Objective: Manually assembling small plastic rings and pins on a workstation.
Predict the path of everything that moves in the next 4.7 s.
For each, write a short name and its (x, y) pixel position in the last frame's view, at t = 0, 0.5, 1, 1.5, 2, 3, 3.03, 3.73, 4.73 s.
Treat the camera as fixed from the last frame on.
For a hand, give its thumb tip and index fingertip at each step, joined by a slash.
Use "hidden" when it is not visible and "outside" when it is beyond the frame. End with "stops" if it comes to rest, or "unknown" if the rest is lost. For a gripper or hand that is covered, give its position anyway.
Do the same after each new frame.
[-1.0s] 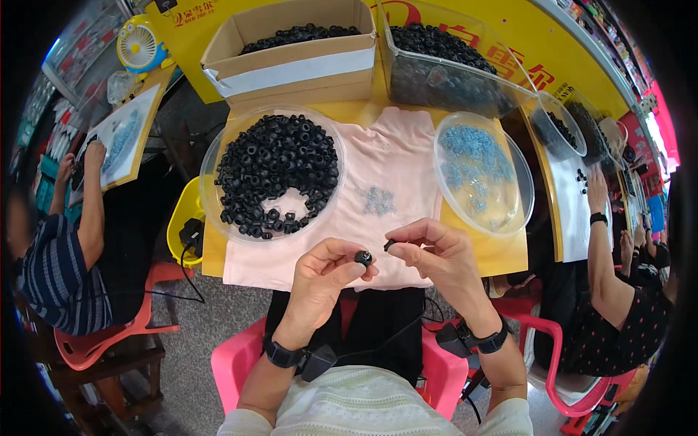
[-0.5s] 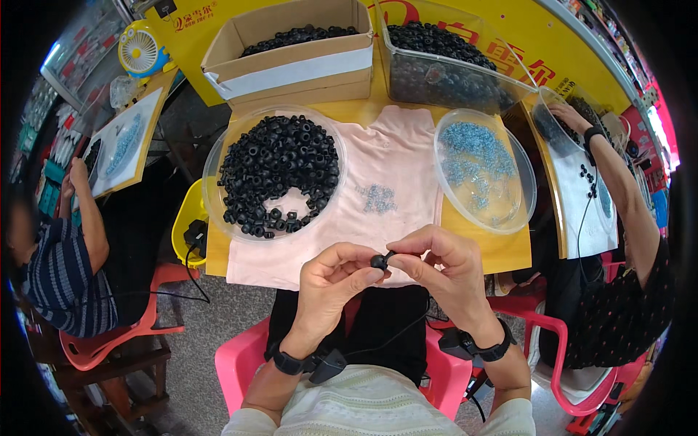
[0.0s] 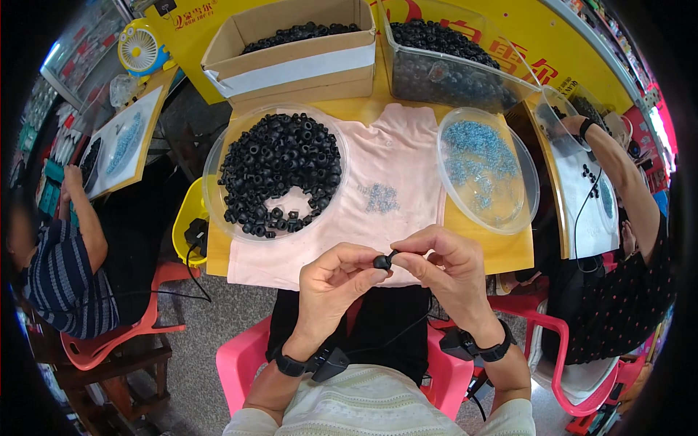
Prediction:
left hand: (378, 275)/(377, 255) (378, 269)/(379, 255) (379, 266)/(379, 252) (379, 265)/(380, 255) (378, 263)/(380, 252) (377, 260)/(379, 254) (378, 260)/(380, 255) (375, 257)/(381, 248) (368, 257)/(386, 257)
right hand: (400, 258)/(399, 247) (392, 260)/(393, 246) (395, 259)/(394, 246) (394, 258)/(396, 247) (400, 254)/(396, 245) (390, 270)/(395, 245) (390, 269)/(396, 245) (389, 266)/(393, 243) (368, 273)/(384, 255)

